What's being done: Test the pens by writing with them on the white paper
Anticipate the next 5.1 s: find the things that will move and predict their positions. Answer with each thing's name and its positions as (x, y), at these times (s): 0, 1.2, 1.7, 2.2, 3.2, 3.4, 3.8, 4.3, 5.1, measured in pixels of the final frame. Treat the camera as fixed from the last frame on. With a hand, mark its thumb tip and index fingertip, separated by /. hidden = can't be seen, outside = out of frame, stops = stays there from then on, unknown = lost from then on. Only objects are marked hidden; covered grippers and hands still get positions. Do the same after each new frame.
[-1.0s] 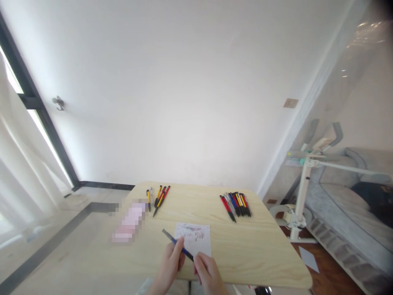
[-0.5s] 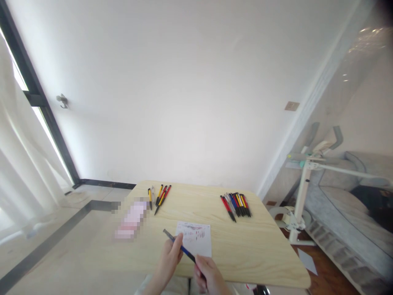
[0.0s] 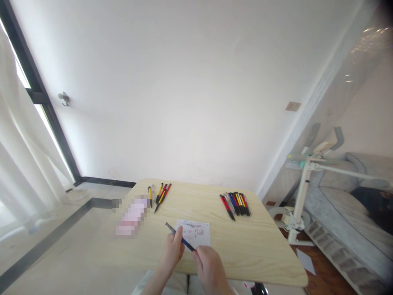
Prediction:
blue pen barrel: (179, 235) (183, 233) (179, 247) (181, 239) (180, 233) (179, 231) (178, 234) stops
left hand: (184, 228)/(180, 246) (186, 232)/(186, 234) (173, 218)/(172, 239) (176, 210)/(176, 228) (177, 220)/(180, 230) (179, 226)/(180, 246) (180, 227)/(179, 249) stops
right hand: (195, 254)/(197, 266) (191, 255)/(194, 267) (190, 267)/outside unknown

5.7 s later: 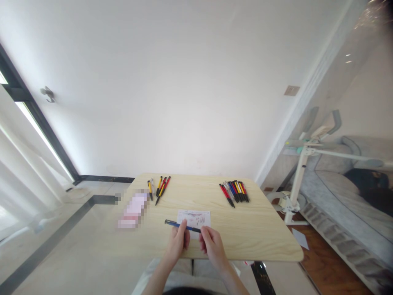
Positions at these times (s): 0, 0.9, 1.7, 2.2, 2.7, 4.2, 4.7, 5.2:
left hand: (186, 220)/(189, 246) (182, 220)/(188, 243) (182, 219)/(191, 240) (182, 219)/(192, 239) (182, 219)/(192, 239) (182, 219)/(191, 238) (180, 218)/(189, 236) (178, 217)/(187, 234)
right hand: (203, 227)/(201, 241) (197, 229)/(194, 233) (197, 230)/(195, 231) (197, 232)/(194, 232) (198, 230)/(197, 240) (199, 233)/(197, 231) (200, 232)/(199, 229) (197, 227)/(193, 226)

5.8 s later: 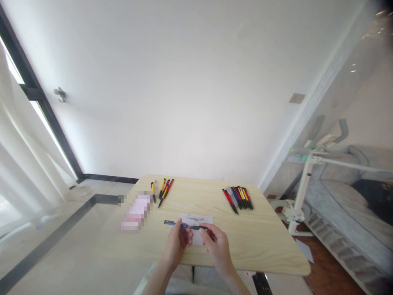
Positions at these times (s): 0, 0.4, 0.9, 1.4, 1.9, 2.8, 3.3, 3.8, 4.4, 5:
black pen grip section: hidden (203, 225) (205, 225) (206, 225) (218, 222) (212, 228) (211, 228) (210, 228) stops
left hand: (183, 220)/(190, 229) (189, 223)/(194, 224) (189, 223)/(192, 225) (189, 223)/(192, 224) (188, 223)/(190, 224) (187, 223)/(190, 224) (187, 223)/(190, 225) (188, 224)/(189, 225) (190, 224)/(192, 227) (191, 225)/(194, 229)
right hand: (201, 230)/(198, 227) (205, 229)/(202, 226) (206, 228)/(204, 225) (208, 227)/(205, 224) (221, 224)/(219, 221) (214, 233)/(213, 231) (212, 234)/(211, 232) (213, 233)/(211, 232) (212, 224)/(210, 227) (209, 234)/(206, 236)

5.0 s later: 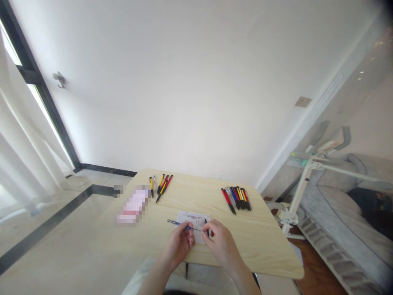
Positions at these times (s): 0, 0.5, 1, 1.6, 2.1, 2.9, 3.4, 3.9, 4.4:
thin pen ink refill: (195, 229) (194, 228) (193, 226) (193, 227) (194, 227) (201, 231) (205, 227) (201, 226) (201, 225)
right hand: (207, 233)/(204, 235) (211, 232)/(209, 235) (210, 229)/(208, 231) (207, 228)/(206, 229) (202, 228)/(200, 228) (213, 235)/(210, 237) (214, 233)/(215, 237) (206, 233)/(205, 235) (201, 230)/(201, 235)

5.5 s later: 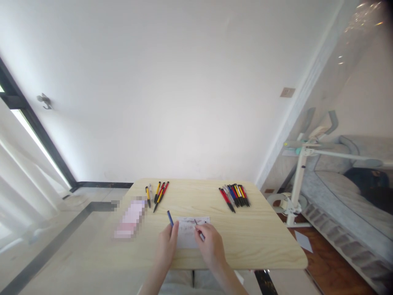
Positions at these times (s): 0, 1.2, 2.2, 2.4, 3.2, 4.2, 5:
blue pen barrel: (172, 223) (180, 232) (182, 228) (172, 214) (169, 222) (169, 225) (164, 222)
thin pen ink refill: (199, 229) (200, 230) (200, 230) (200, 230) (195, 226) (189, 227) (196, 226)
left hand: (180, 224)/(179, 234) (169, 229)/(164, 223) (185, 227)/(180, 235) (175, 213)/(176, 224) (173, 223)/(175, 224) (176, 225)/(178, 226) (171, 222)/(172, 224)
right hand: (198, 231)/(194, 230) (214, 230)/(217, 219) (216, 231)/(215, 229) (212, 231)/(211, 229) (195, 230)/(194, 233) (186, 227)/(184, 228) (196, 230)/(195, 229)

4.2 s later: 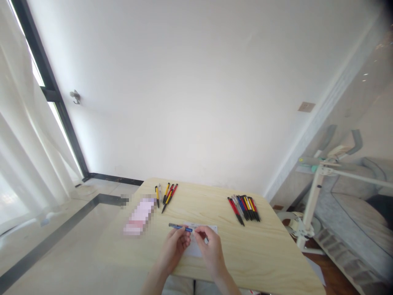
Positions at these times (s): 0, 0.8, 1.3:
thin pen ink refill: (199, 233) (206, 233) (207, 237)
right hand: (197, 233)/(195, 233) (206, 237)/(205, 235) (215, 246)/(213, 248)

